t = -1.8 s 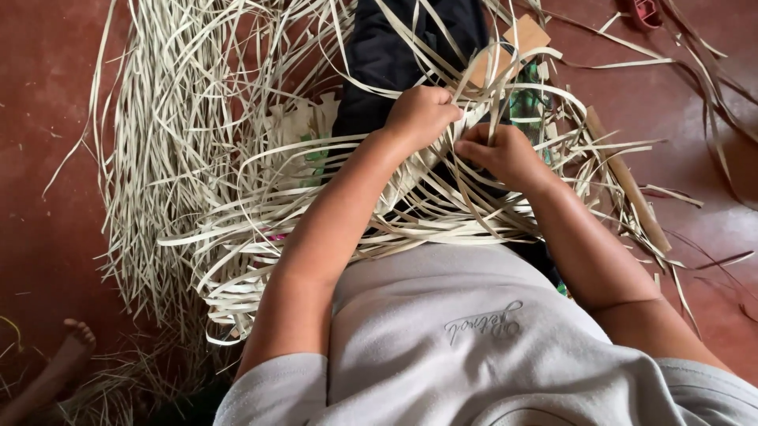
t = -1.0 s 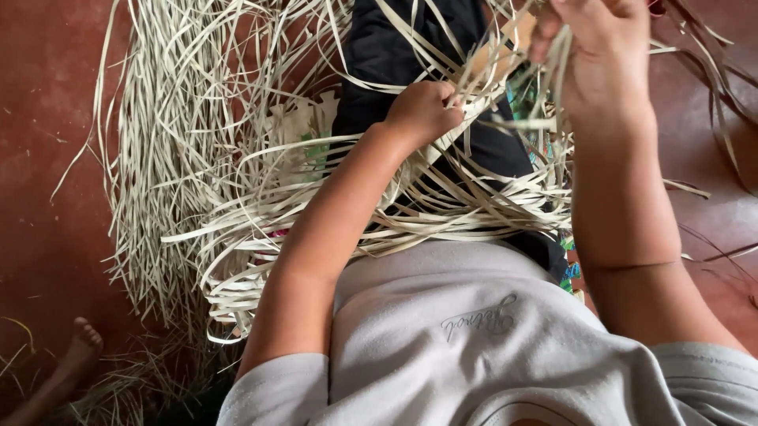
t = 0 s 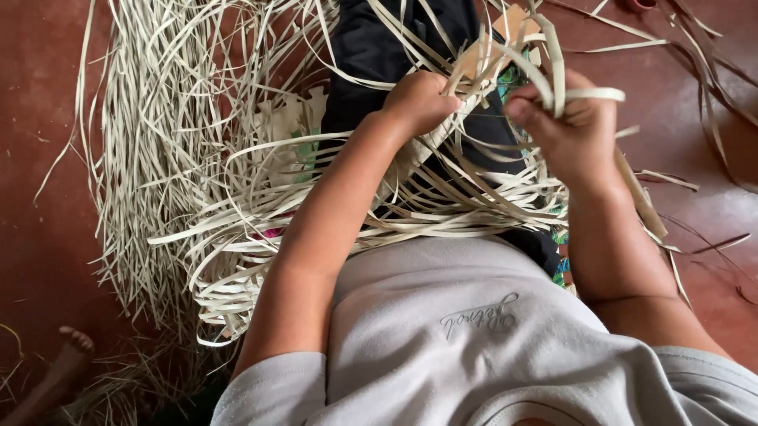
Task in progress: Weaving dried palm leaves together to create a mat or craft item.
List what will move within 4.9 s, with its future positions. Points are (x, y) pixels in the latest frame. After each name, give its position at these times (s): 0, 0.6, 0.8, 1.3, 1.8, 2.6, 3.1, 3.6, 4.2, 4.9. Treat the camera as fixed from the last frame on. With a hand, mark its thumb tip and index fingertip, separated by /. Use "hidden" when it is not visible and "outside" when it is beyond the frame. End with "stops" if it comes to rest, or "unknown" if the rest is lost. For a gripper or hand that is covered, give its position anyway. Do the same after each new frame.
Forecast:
partly woven palm leaf mat on a wooden slat: (393, 172) (397, 175) (394, 176) (394, 173) (396, 173) (394, 174) (392, 177) (390, 179) (385, 176) (379, 180)
left hand: (455, 107)/(439, 114) (458, 104)/(448, 112) (454, 102)/(450, 109) (459, 99)/(454, 109) (458, 105)/(450, 116) (466, 114)/(444, 107) (459, 111)/(462, 85) (474, 94)/(454, 106) (479, 83)/(475, 99) (474, 91)/(450, 118)
right hand: (502, 106)/(507, 106) (476, 93)/(471, 99) (509, 38)/(510, 39) (482, 68)/(490, 74) (529, 97)/(523, 104) (495, 134)/(492, 133) (474, 105)/(475, 99) (481, 96)/(473, 102) (441, 76)/(446, 86) (566, 32)/(553, 32)

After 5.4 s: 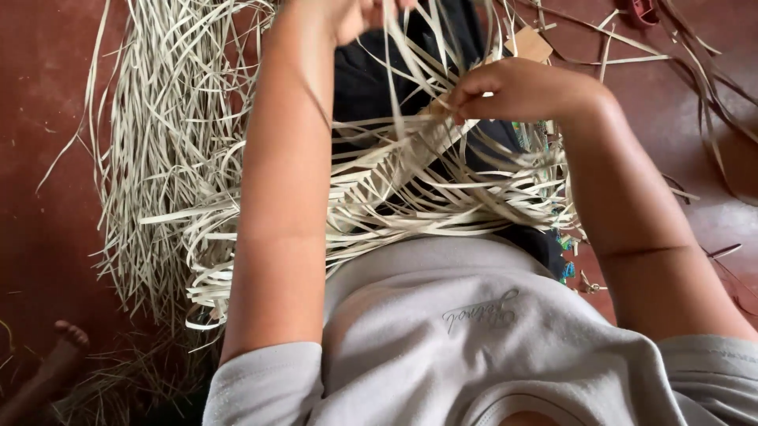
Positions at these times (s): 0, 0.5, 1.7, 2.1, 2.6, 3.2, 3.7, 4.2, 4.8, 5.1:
partly woven palm leaf mat on a wooden slat: (381, 178) (379, 183) (387, 181) (383, 179) (387, 178) (392, 180) (394, 179) stops
right hand: (463, 111)/(454, 118) (413, 80)/(418, 81) (462, 107)/(460, 107) (454, 92)/(461, 96) (445, 138)/(447, 128) (452, 141)/(457, 150) (531, 26)/(529, 37) (463, 92)/(485, 107) (457, 144)/(462, 136) (499, 117)/(504, 114)

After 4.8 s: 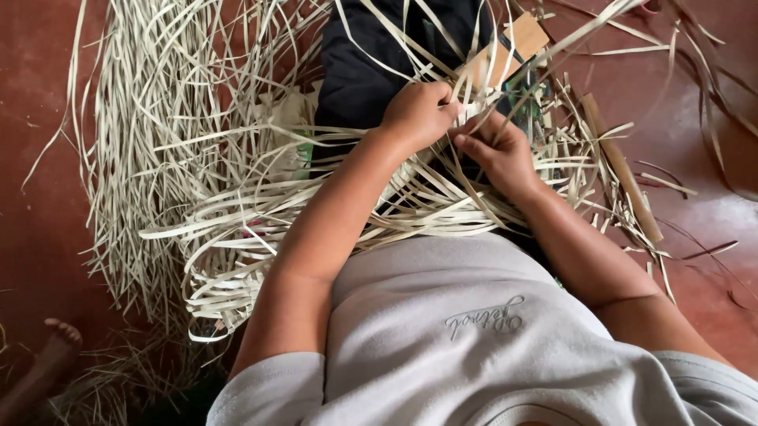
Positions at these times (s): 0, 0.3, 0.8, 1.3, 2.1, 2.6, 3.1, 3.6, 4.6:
left hand: (460, 111)/(450, 115) (454, 110)/(444, 119) (462, 108)/(452, 114) (463, 104)/(457, 110) (461, 97)/(449, 101) (467, 101)/(456, 111) (472, 105)/(471, 94) (474, 104)/(474, 99) (467, 94)/(456, 113)
right hand: (455, 142)/(462, 134) (500, 114)/(505, 111) (481, 86)/(471, 100) (479, 82)/(484, 96) (535, 96)/(542, 83) (491, 82)/(484, 93) (505, 104)/(499, 99) (487, 91)/(490, 94) (531, 99)/(538, 80)

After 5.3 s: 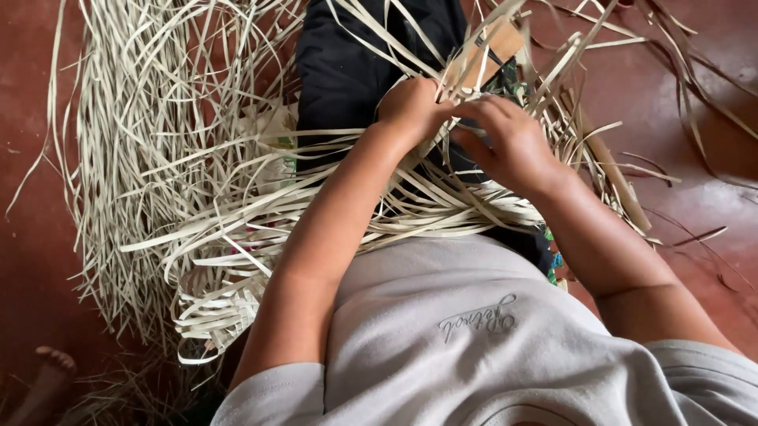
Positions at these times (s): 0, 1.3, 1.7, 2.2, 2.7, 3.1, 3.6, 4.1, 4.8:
partly woven palm leaf mat on a wooden slat: (390, 179) (377, 197) (378, 198) (377, 194) (364, 190) (367, 184) (362, 188) stops
left hand: (454, 104)/(436, 112) (436, 117)/(414, 130) (436, 115)/(426, 112) (435, 112)/(426, 109) (448, 103)/(409, 110) (419, 118)/(408, 114) (404, 107)/(408, 121) (403, 104)/(396, 117) (416, 112)/(383, 115)

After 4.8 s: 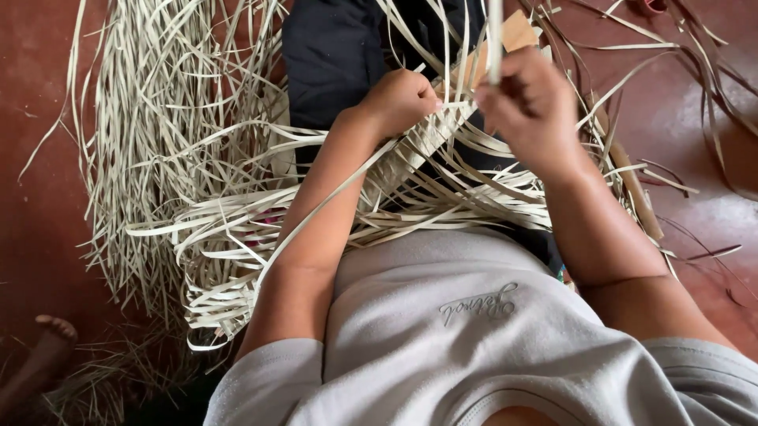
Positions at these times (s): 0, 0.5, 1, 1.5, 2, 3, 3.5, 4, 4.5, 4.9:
left hand: (439, 104)/(407, 104) (441, 101)/(431, 111) (439, 102)/(423, 106) (451, 100)/(445, 111) (450, 104)/(442, 113) (450, 110)/(453, 110) (458, 105)/(456, 105) (457, 106)/(456, 106) (463, 103)/(460, 114) (458, 104)/(443, 115)
right hand: (480, 97)/(485, 97) (461, 124)/(458, 133) unknown

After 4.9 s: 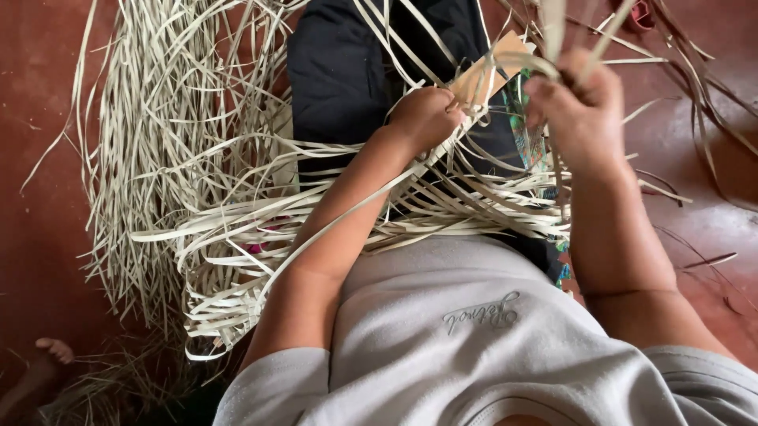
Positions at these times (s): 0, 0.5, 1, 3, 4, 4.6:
left hand: (456, 117)/(441, 127) (460, 114)/(451, 120) (471, 113)/(469, 109) (467, 115)/(456, 121) (393, 134)/(368, 137) (484, 97)/(495, 79)
right hand: (525, 88)/(525, 96) (482, 101)/(477, 115) (483, 114)/(494, 110) unknown

